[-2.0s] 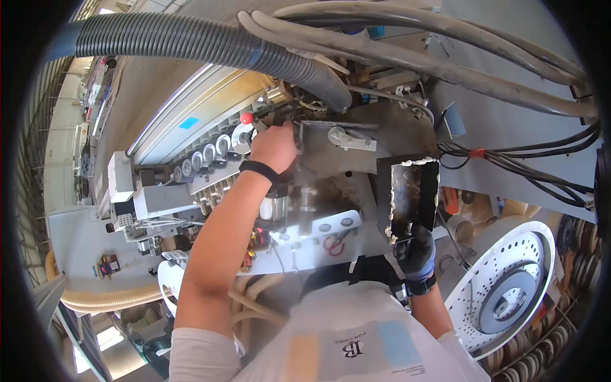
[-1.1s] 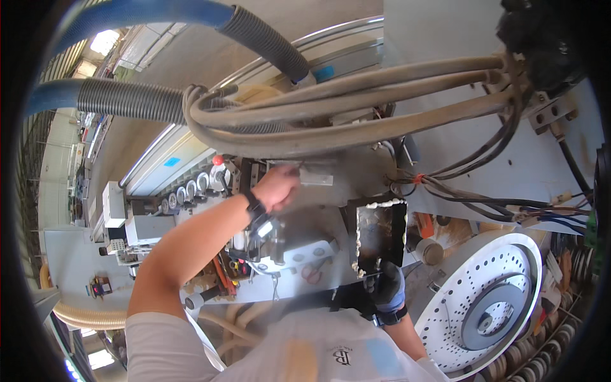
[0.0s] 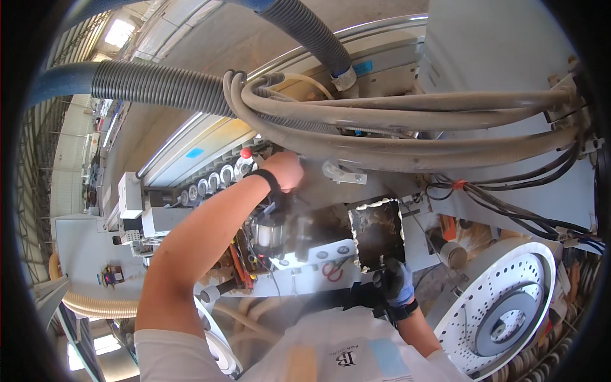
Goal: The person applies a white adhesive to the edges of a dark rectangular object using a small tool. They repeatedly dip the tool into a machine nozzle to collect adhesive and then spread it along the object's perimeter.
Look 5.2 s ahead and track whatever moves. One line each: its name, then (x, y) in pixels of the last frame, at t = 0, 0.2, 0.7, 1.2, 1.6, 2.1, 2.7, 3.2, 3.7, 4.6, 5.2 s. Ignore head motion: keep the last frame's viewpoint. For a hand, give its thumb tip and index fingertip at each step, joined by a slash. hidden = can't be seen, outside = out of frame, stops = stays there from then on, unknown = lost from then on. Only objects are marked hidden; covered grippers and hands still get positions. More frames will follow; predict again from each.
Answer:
dark rectangular metal box with white-crusted rim: (378, 235) (378, 234) (386, 234) (382, 238) (379, 241) (371, 240) (372, 237) (367, 241) (371, 237) (362, 239) (363, 238)
long thin metal scraper tool: hidden hidden hidden (287, 160) hidden hidden hidden hidden (275, 154) hidden hidden
left hand: (289, 178)/(287, 176) (305, 171)/(304, 176) (299, 166)/(302, 167) (274, 180)/(283, 162) (280, 175)/(291, 157) (273, 173)/(288, 161) (266, 169)/(281, 157) (282, 165)/(290, 156) (248, 175)/(264, 160) (278, 164)/(287, 160) (268, 171)/(285, 160)
right hand: (390, 262)/(380, 257) (390, 262)/(381, 256) (393, 264)/(382, 265) (395, 263)/(384, 262) (389, 271)/(383, 262) (384, 266)/(376, 254) (386, 263)/(380, 253) (380, 263)/(375, 253) (380, 264)/(379, 252) (373, 262)/(374, 250) (375, 261)/(373, 252)

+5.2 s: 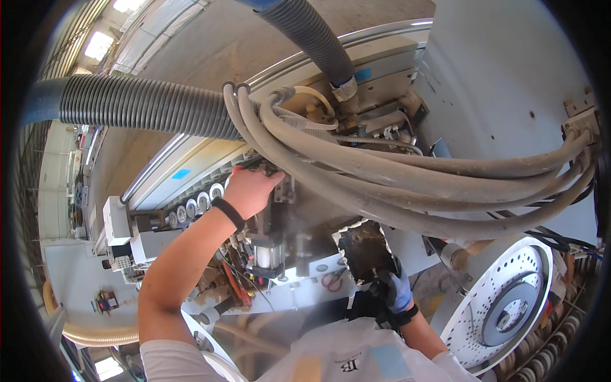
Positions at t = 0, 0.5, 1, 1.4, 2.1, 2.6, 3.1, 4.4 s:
dark rectangular metal box with white-crusted rim: (366, 250) (366, 248) (372, 253) (368, 252) (360, 247) (359, 250) (356, 242) (366, 253)
right hand: (381, 273)/(377, 263) (381, 273)/(382, 260) (386, 273)/(384, 259) (384, 268)/(378, 252) (375, 268)/(372, 259) (376, 266)/(373, 252) (371, 266)/(368, 259) (377, 274)/(379, 258)

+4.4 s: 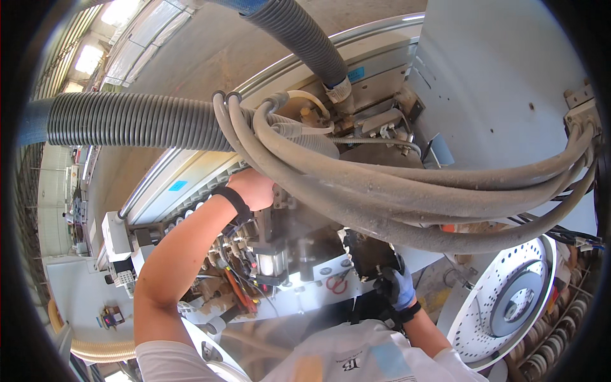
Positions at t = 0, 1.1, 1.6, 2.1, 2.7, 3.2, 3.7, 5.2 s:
dark rectangular metal box with white-crusted rim: (369, 253) (371, 248) (375, 233) (369, 241) (371, 241) (385, 232) (372, 231) (366, 217)
long thin metal scraper tool: hidden hidden (321, 238) (332, 282) (304, 267) (313, 273) (325, 270) (306, 271)
left hand: (261, 192)/(274, 184) (255, 201)/(264, 183) (296, 284)/(295, 269) (313, 300)/(310, 290) (313, 298)/(307, 295) (321, 305)/(318, 298) (318, 308)/(315, 289) (312, 308)/(310, 289)
right hand: (382, 274)/(383, 258) (391, 270)/(385, 258) (392, 261)/(383, 255) (379, 285)/(376, 273) (386, 271)/(379, 271) (396, 265)/(393, 261) (383, 266)/(379, 274) (380, 253)/(370, 256)

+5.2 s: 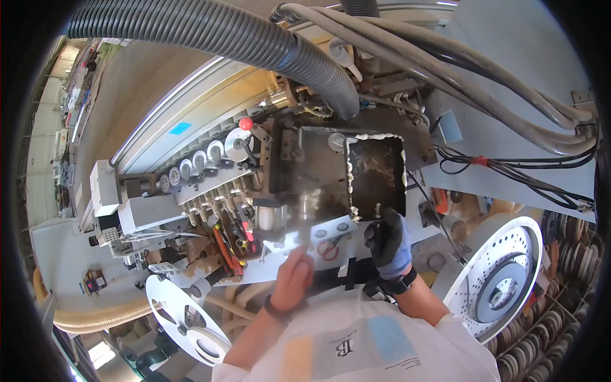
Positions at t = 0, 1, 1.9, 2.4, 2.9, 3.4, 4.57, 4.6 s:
dark rectangular metal box with white-crusted rim: (375, 177) (363, 190) (359, 192) (362, 189) (354, 196) (354, 198) (343, 206) (341, 207)
long thin metal scraper tool: (308, 227) (313, 248) (323, 251) (310, 242) (307, 242) (303, 243) (298, 253) (297, 253)
left hand: (311, 268)/(310, 247) (287, 271)/(292, 256) (310, 285)/(317, 271) (299, 280)/(304, 266) (281, 263)/(284, 250) (267, 263)/(276, 250) (265, 274)/(271, 260) (263, 273)/(268, 259)
right hand: (387, 213)/(376, 217) (370, 236)/(369, 224) (370, 241)/(366, 225) (367, 237)/(365, 224) (369, 242)/(364, 229) (369, 243)/(366, 230) (366, 249)/(357, 235) (365, 250)/(355, 236)

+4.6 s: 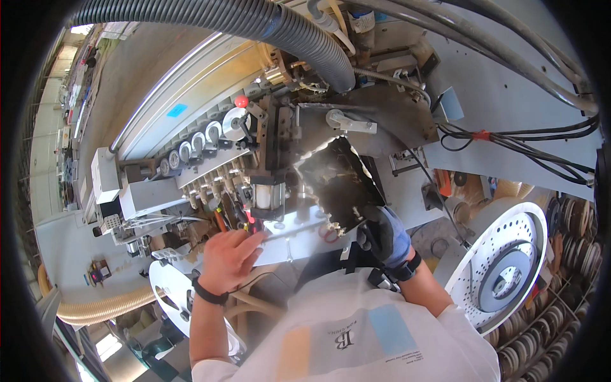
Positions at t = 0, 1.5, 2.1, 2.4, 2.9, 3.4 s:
dark rectangular metal box with white-crusted rim: (339, 183) (333, 183) (360, 170) (357, 170) (356, 172) (360, 168)
long thin metal scraper tool: (293, 231) (292, 234) (310, 245) (317, 247) stops
left hand: (258, 252)/(263, 237) (253, 253)/(263, 239) (287, 275)/(292, 265) (293, 278)/(306, 281) (296, 277)/(310, 284) (302, 278)/(304, 268)
right hand: (364, 229)/(353, 214) (358, 230)/(348, 216) (371, 220)/(370, 207) (363, 219)/(362, 206) (363, 214)/(360, 209) (375, 209)/(367, 209)

